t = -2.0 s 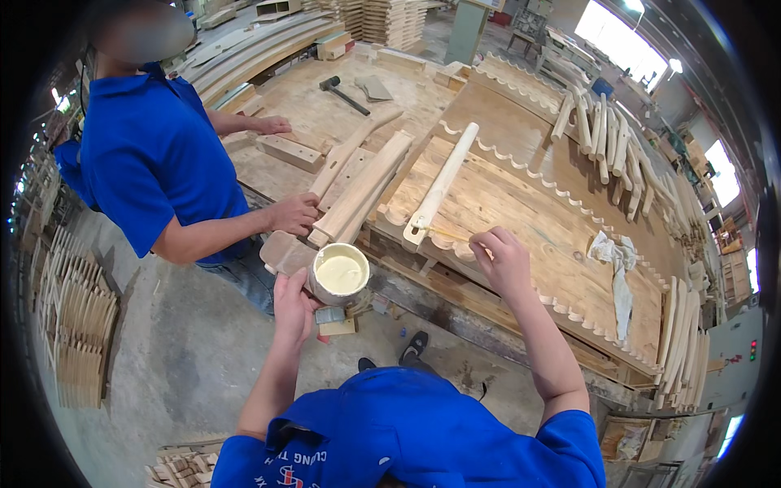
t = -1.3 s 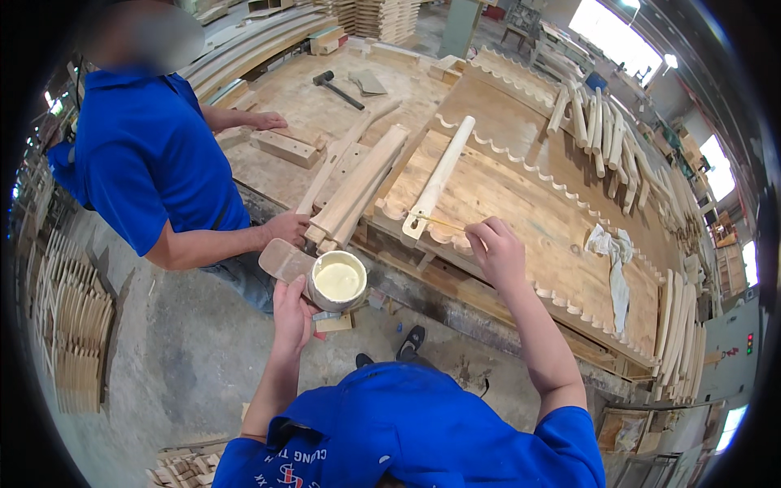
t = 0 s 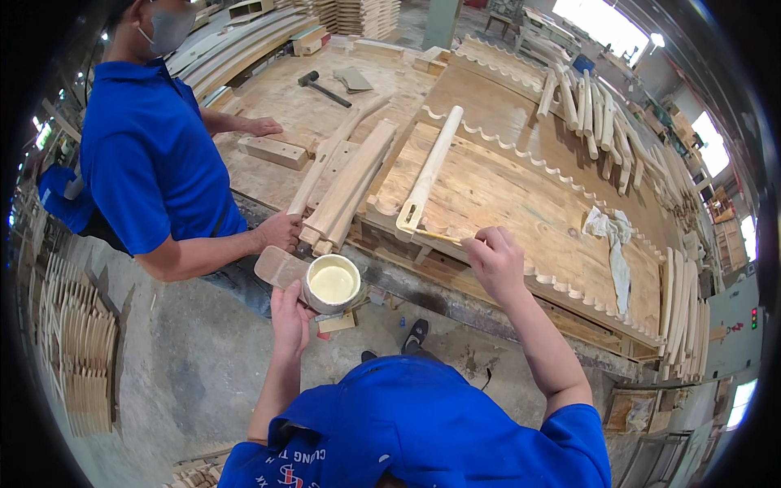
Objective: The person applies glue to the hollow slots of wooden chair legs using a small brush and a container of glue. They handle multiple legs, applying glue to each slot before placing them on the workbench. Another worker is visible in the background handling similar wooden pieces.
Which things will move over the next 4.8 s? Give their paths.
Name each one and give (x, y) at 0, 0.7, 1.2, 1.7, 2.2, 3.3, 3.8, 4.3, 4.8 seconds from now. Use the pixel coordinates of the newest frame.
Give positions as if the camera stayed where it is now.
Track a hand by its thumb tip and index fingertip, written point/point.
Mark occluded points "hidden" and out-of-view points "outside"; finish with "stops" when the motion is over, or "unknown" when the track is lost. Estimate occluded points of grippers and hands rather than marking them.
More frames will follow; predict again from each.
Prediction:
glue cup with flat handle: (331, 283) (328, 284) (326, 286) (329, 289) (446, 286) (573, 210) hidden hidden hidden
thin glue brush: (443, 237) (442, 211) (442, 214) (435, 228) (543, 248) (606, 258) hidden hidden hidden
left hand: (294, 283)/(295, 267) (292, 282)/(294, 267) (293, 284)/(294, 270) (296, 287)/(298, 273) (425, 255)/(432, 246) (576, 182)/(568, 184) (676, 363)/(677, 364) (571, 413)/(567, 408) (629, 449)/(628, 446)
right hand: (472, 246)/(469, 244) (470, 223)/(469, 221) (471, 226)/(469, 223) (462, 246)/(466, 244) (545, 270)/(545, 260) (605, 270)/(601, 267) (598, 447)/(592, 448) outside outside

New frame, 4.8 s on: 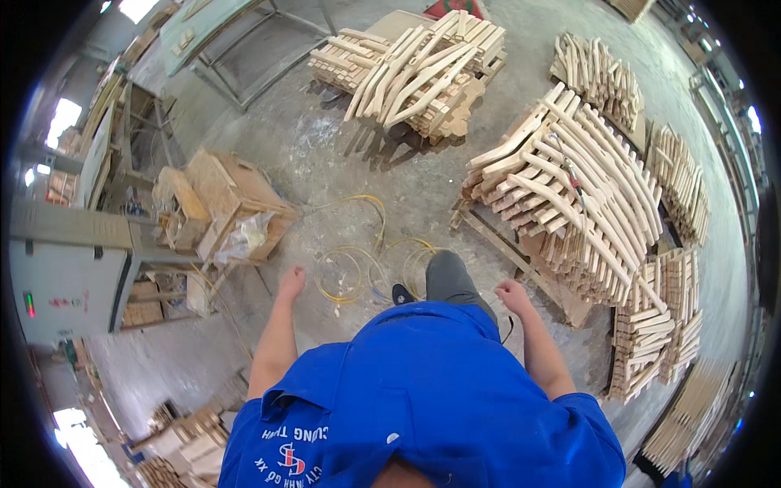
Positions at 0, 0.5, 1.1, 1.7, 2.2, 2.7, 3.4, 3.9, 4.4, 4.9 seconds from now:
bundle of long curved chair legs: (411, 73) (411, 73) (411, 73) (415, 79) (416, 77) (414, 76) (411, 66) (423, 25) (519, 119) (497, 446)
left hand: (304, 268)/(302, 266) (326, 167)/(327, 172) (332, 85)/(330, 91) (374, 66)/(376, 72) (392, 65)/(394, 75) (399, 66)/(403, 77) (383, 55)/(388, 68) (397, 2)/(406, 22) (527, 64)/(534, 103) (591, 403)/(556, 417)
right hand: (493, 291)/(496, 292) (478, 202)/(482, 207) (430, 92)/(433, 101) (463, 102)/(455, 108) (449, 90)/(440, 91) (435, 88)/(423, 96) (408, 78)/(404, 88) (401, 40)/(409, 52) (470, 121)/(496, 136) (475, 396)/(487, 405)

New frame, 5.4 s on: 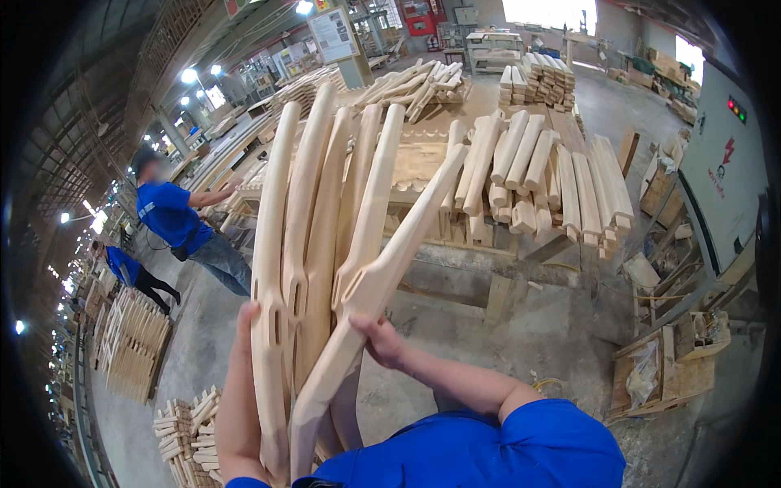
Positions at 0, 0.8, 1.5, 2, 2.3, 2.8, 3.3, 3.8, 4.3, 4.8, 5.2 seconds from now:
bundle of long curved chair legs: (320, 287) (394, 147) (385, 163) (382, 145) stops
long curved slotted chair leg: hidden hidden (365, 165) (353, 161) (335, 145) (276, 143) (219, 156) (229, 171) (234, 169) stops
long curved slotted chair leg: hidden hidden (383, 152) (357, 145) (374, 148) (369, 144) (268, 153) (253, 170) (246, 172) stops
long curved slotted chair leg: hidden hidden (405, 132) (408, 133) (408, 133) (408, 133) (408, 133) (408, 133) (408, 133) (408, 133) (423, 133)
left hand: (253, 303)/(282, 297) (367, 128)/(384, 133) (368, 210)/(354, 178) (363, 230)/(371, 228) (334, 210)/(338, 208) (251, 169)/(264, 169) (212, 207)/(217, 203) (223, 221)/(228, 216) (227, 217)/(233, 215) (223, 224)/(224, 213) (237, 215)/(234, 200)
right hand: (353, 316)/(345, 306) (412, 130)/(406, 143) (401, 162)/(414, 156) (339, 241)/(362, 216) (358, 220)/(388, 208) (351, 206)/(364, 198) (253, 204)/(258, 202) (234, 213)/(245, 203) (222, 212)/(234, 205) (242, 221)/(248, 215) (415, 178)/(434, 163)

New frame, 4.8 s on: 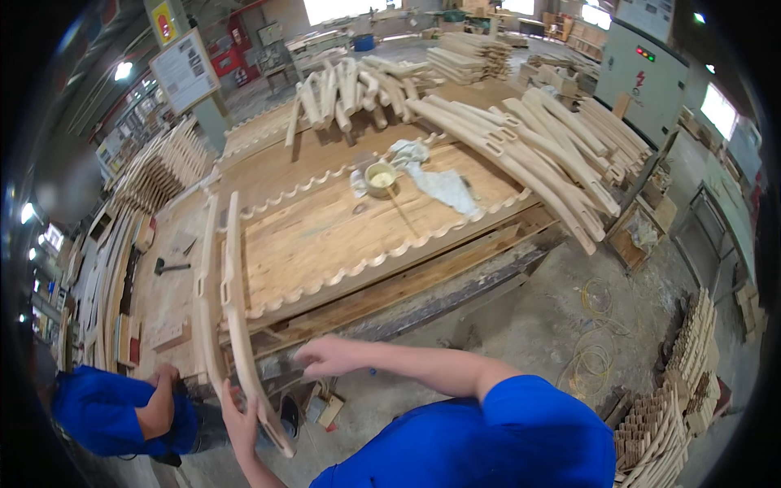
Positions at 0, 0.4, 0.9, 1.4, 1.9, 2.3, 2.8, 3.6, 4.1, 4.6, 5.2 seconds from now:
long curved slotted chair leg: (519, 131) (515, 123) (529, 69) (313, 209) (264, 266) stops
short slotted chair leg: hidden hidden hidden hidden hidden hidden (546, 128) (531, 105) (421, 210) (413, 259) (312, 278)
short slotted chair leg: hidden hidden hidden hidden hidden hidden (563, 131) (554, 120) (541, 222) (532, 276) (573, 235)
left hand: (255, 400)/(228, 382) (304, 369)/(267, 346) (306, 349)/(273, 334) (233, 409)/(215, 402) (240, 417)/(227, 408) (228, 406)/(203, 396) (456, 222)/(444, 191) (564, 177)/(545, 165) (465, 252)/(447, 240) (450, 293)/(432, 278) (336, 238)/(253, 191)
right hand: (308, 371)/(298, 355) (570, 169)/(575, 151) (600, 171)/(594, 158) (353, 321)/(348, 299) (268, 370)/(279, 358) (419, 309)/(401, 296) (547, 166)/(557, 135) (590, 187)/(570, 146) (534, 236)/(524, 204) (548, 252)/(512, 248) (592, 202)/(556, 190)

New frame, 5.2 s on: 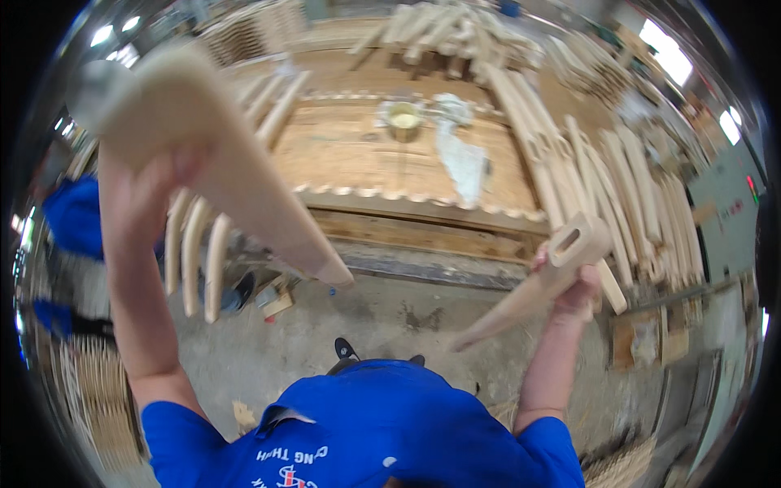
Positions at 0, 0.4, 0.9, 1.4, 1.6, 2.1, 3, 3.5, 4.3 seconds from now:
long curved slotted chair leg: (221, 232) (221, 232) (221, 232) (221, 232) (221, 232) (221, 232) (221, 232) (221, 232) (214, 157)
short slotted chair leg: (232, 171) (148, 106) (211, 124) (226, 132) (220, 140) stops
short slotted chair leg: (537, 287) (383, 77) (299, 164) (298, 154) (242, 131) (229, 146) (246, 138) stops
short slotted chair leg: hidden hidden hidden hidden hidden hidden (596, 177) (586, 51) (293, 152)
left hand: (181, 143)/(179, 90) (136, 140)/(141, 97) (190, 166)/(195, 167) (206, 182)/(211, 181) (198, 194)/(204, 194) (192, 189)/(201, 176) (216, 190)/(204, 176) (227, 188)/(214, 188) (237, 268)/(225, 252)
right hand: (585, 269)/(559, 228) (444, 19)/outside (325, 206)/(366, 166) (283, 218)/(314, 179) (223, 185)/(250, 148) (216, 220)/(218, 197) (582, 191)/(589, 192) (602, 97)/(609, 79) (306, 140)/(288, 131)

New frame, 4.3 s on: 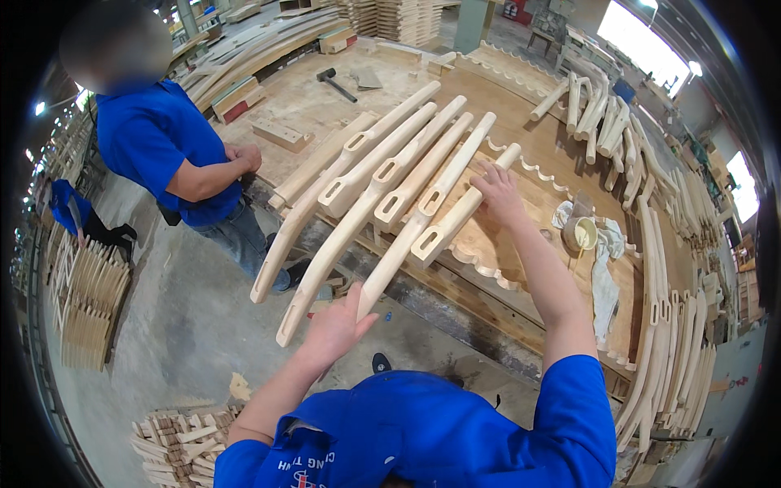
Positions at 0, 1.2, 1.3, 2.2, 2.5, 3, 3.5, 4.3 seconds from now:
glue cup with flat handle: (581, 234) (581, 234) (581, 234) (553, 196) (415, 205) (298, 219) (306, 176) (289, 239)
thin glue brush: (578, 256) (578, 256) (569, 270) (620, 192) (462, 181) (346, 189) (350, 171) (370, 120)
left hand: (370, 319)/(357, 291) (530, 216)/(526, 224) (554, 209)/(549, 212) (533, 167)/(534, 169) (383, 175)/(415, 181) (270, 202)/(300, 196) (278, 172)/(305, 165) (277, 211)/(291, 219)
right hand: (484, 200)/(474, 182) (571, 273)/(579, 284) (559, 280)/(567, 288) (646, 217)/(646, 211) (513, 165)/(517, 167) (384, 186)/(389, 183) (373, 164)/(376, 174) (380, 97)/(385, 102)

